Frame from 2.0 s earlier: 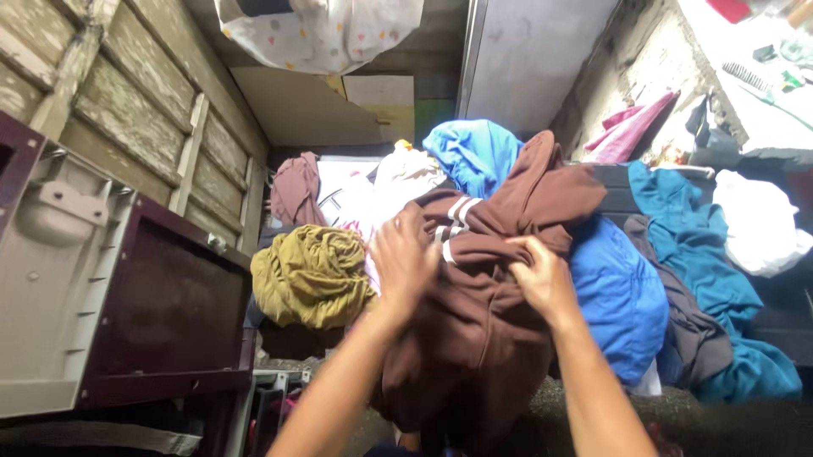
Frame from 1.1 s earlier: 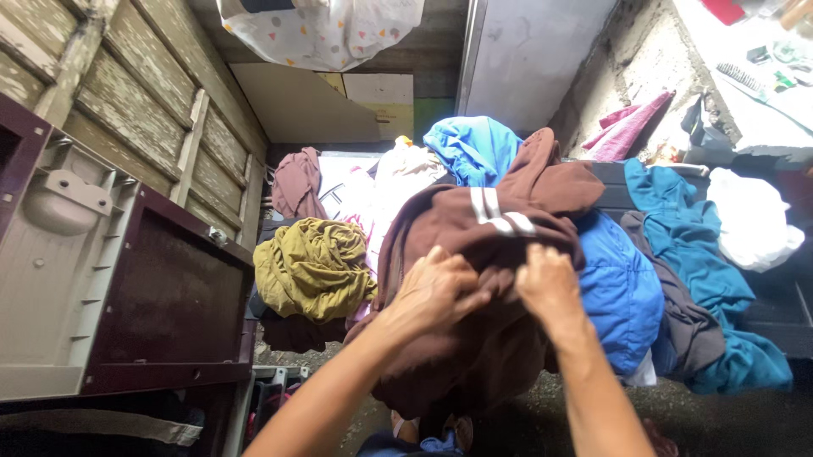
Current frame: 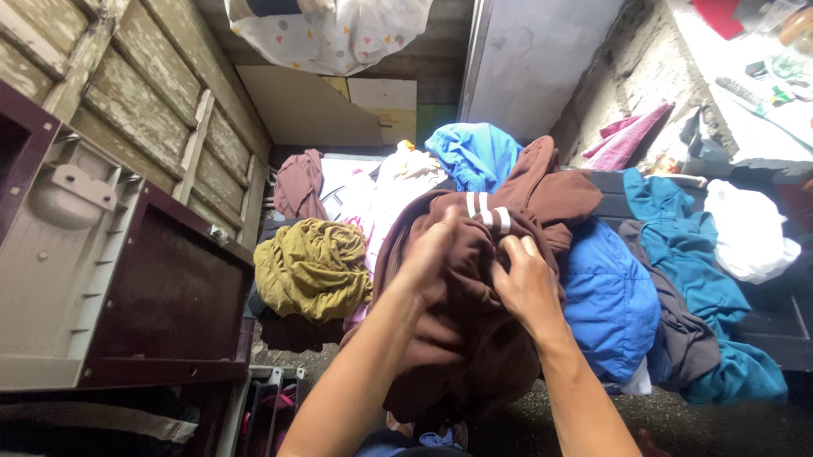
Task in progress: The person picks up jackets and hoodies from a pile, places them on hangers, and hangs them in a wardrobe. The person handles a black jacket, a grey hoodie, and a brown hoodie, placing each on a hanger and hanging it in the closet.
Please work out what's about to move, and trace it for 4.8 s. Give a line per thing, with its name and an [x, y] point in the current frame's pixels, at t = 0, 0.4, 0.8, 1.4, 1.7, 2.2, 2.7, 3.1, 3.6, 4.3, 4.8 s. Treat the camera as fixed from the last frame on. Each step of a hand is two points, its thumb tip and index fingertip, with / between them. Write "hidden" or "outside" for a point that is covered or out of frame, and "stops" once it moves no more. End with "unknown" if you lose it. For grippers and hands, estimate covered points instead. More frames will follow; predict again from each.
left hand: [457, 214]/[481, 225] [458, 236]/[466, 236] [457, 239]/[466, 246] [473, 273]/[479, 259] [456, 250]/[459, 248] [500, 251]/[482, 234] [436, 208]/[437, 227] [482, 265]/[486, 239] [467, 243]/[471, 233] [464, 241]/[455, 231] [454, 236]/[474, 232]
right hand: [493, 259]/[499, 241] [513, 220]/[514, 218] [497, 270]/[489, 255] [491, 283]/[495, 278] [513, 246]/[513, 243] [529, 218]/[529, 205] [484, 295]/[492, 265] [487, 262]/[494, 259] [519, 223]/[520, 220] [490, 256]/[495, 250] [508, 265]/[519, 246]

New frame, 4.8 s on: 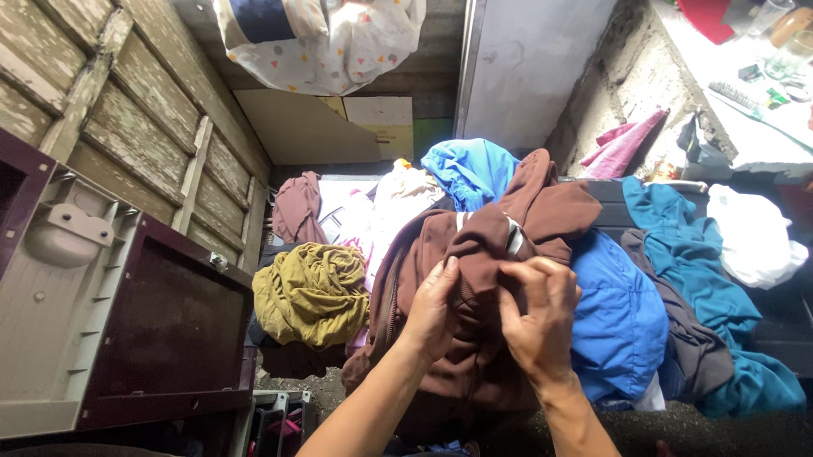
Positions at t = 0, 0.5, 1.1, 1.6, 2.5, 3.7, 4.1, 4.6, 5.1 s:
brown hoodie with white stripes: [473, 298] [487, 299] [496, 311] [490, 323] [464, 337] [482, 313] [469, 302] [453, 300] [460, 294]
left hand: [449, 262]/[468, 256] [502, 314]/[503, 279] [518, 322]/[508, 306] [460, 289]/[444, 295] [263, 334]/[282, 289] [464, 256]/[453, 251] [457, 262]/[447, 243] [473, 331]/[466, 316] [524, 308]/[509, 292]
right hand: [503, 289]/[512, 269] [643, 287]/[642, 282] [665, 338]/[665, 323] [505, 339]/[509, 320] [725, 213]/[749, 202] [648, 258]/[664, 253] [577, 244]/[602, 226] [585, 257]/[587, 262] [593, 301]/[605, 304]

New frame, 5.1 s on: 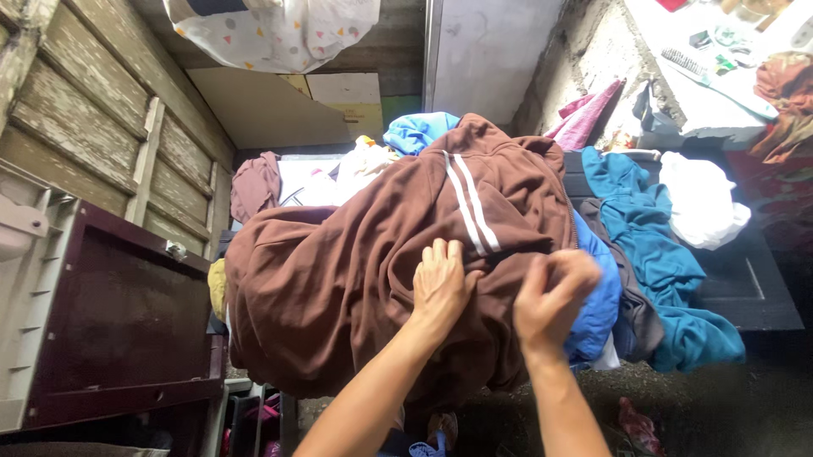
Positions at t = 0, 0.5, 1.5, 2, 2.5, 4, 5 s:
brown hoodie with white stripes: [406, 260] [408, 271] [400, 270] [387, 269] [378, 263] [391, 254] [389, 261]
left hand: [472, 271]/[457, 256] [424, 219]/[425, 222] [440, 280]/[446, 264] [455, 261]/[459, 223] [470, 217]/[459, 216] [467, 289]/[463, 273] [474, 268]/[475, 225]
right hand: [531, 258]/[542, 261] [503, 299]/[526, 280] [463, 286]/[453, 259] [542, 200]/[525, 186] [482, 247]/[484, 245] [543, 226]/[545, 232] [504, 253]/[503, 251]

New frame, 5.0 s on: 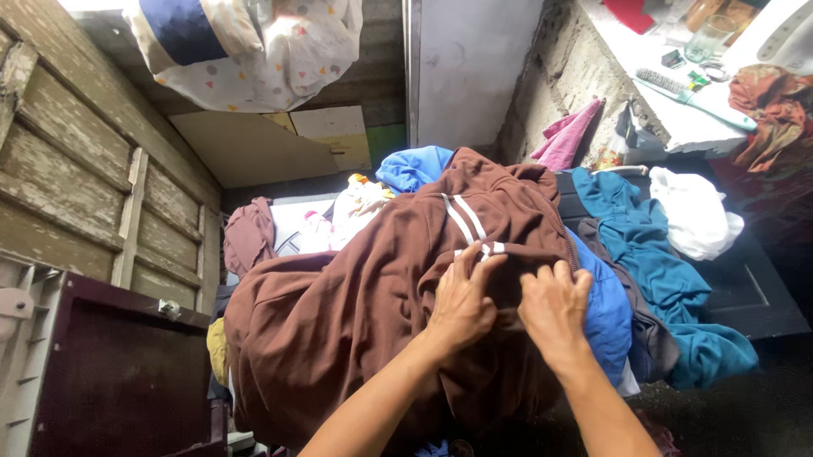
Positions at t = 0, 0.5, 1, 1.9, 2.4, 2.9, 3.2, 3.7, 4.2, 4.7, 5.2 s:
left hand: [495, 302]/[493, 259] [528, 301]/[520, 274] [543, 312]/[550, 293] [532, 289]/[533, 283] [402, 238]/[409, 239] [12, 240]/outside [202, 268]/[188, 264] [291, 265]/[260, 264] [341, 299]/[314, 290] [341, 313]/[338, 302] [364, 325]/[345, 323]
right hand: [523, 284]/[522, 281] [615, 244]/[617, 246] [642, 254]/[636, 253] [590, 272]/[578, 260] [497, 290]/[489, 260] [465, 314]/[462, 270] [463, 304]/[451, 264] [378, 299]/[370, 277] [379, 306]/[383, 290] [392, 300]/[390, 289] [393, 314]/[398, 303]

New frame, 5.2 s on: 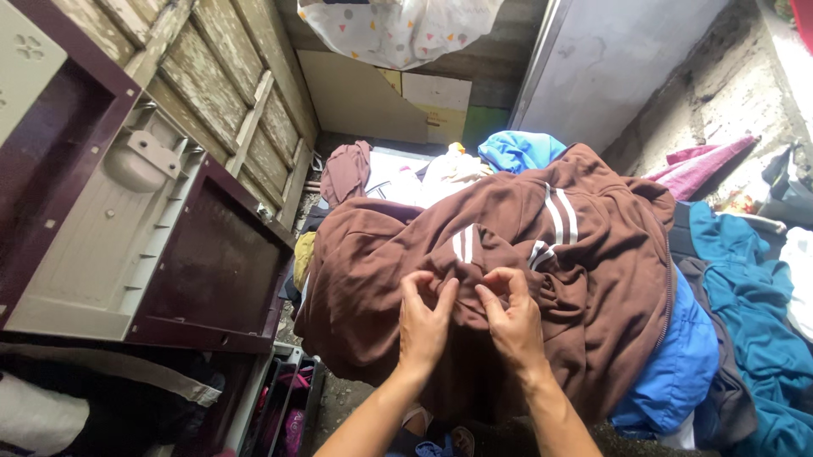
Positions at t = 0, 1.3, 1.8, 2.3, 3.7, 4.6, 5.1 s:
brown hoodie with white stripes: [489, 279] [457, 296] [459, 288] [414, 279] [401, 335] [499, 279] [460, 277]
left hand: [453, 289]/[435, 280] [516, 246]/[527, 253] [437, 317]/[444, 288] [339, 317]/[316, 320] outside [530, 330]/[540, 303] outside
right hand: [482, 289]/[490, 281] [540, 342]/[535, 326] [607, 296]/[655, 272] [524, 237]/[514, 233] outside/[559, 431] [604, 360]/[633, 337] outside

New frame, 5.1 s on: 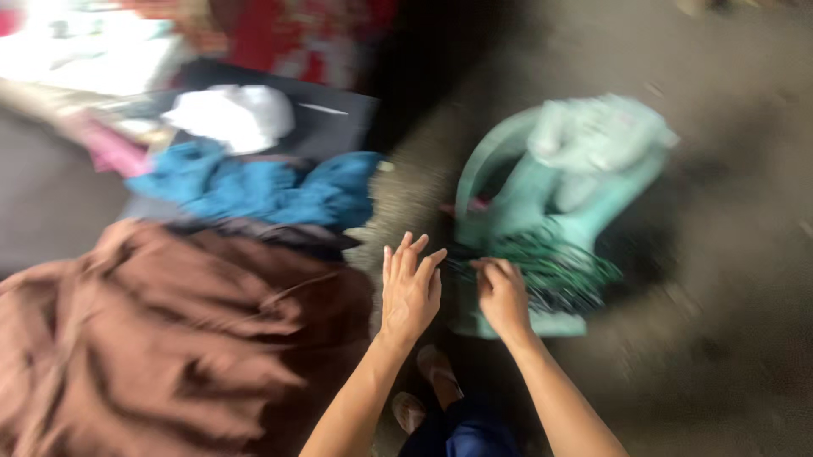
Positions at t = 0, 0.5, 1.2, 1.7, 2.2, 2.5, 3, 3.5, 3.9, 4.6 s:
brown hoodie with white stripes: [178, 343] [178, 343] [178, 343] [178, 343] [209, 308] [173, 308] [219, 293] [225, 279] [193, 335] [187, 313]
green plastic hanger: hidden [549, 280] [576, 281] [226, 279] outside outside [13, 405] outside [14, 384] outside
left hand: [433, 274]/[439, 252] [510, 290]/[510, 267] [487, 310]/[488, 291] [177, 374]/[135, 373] outside outside outside [105, 352]/[34, 337] [101, 351]/[58, 333] outside
right hand: [481, 277]/[474, 267] [563, 324]/[563, 312] [583, 307]/[620, 252] [332, 264]/[294, 199] [85, 337]/outside [70, 345]/outside [91, 357]/[24, 314] [56, 173]/[64, 161] [96, 356]/[91, 333] outside

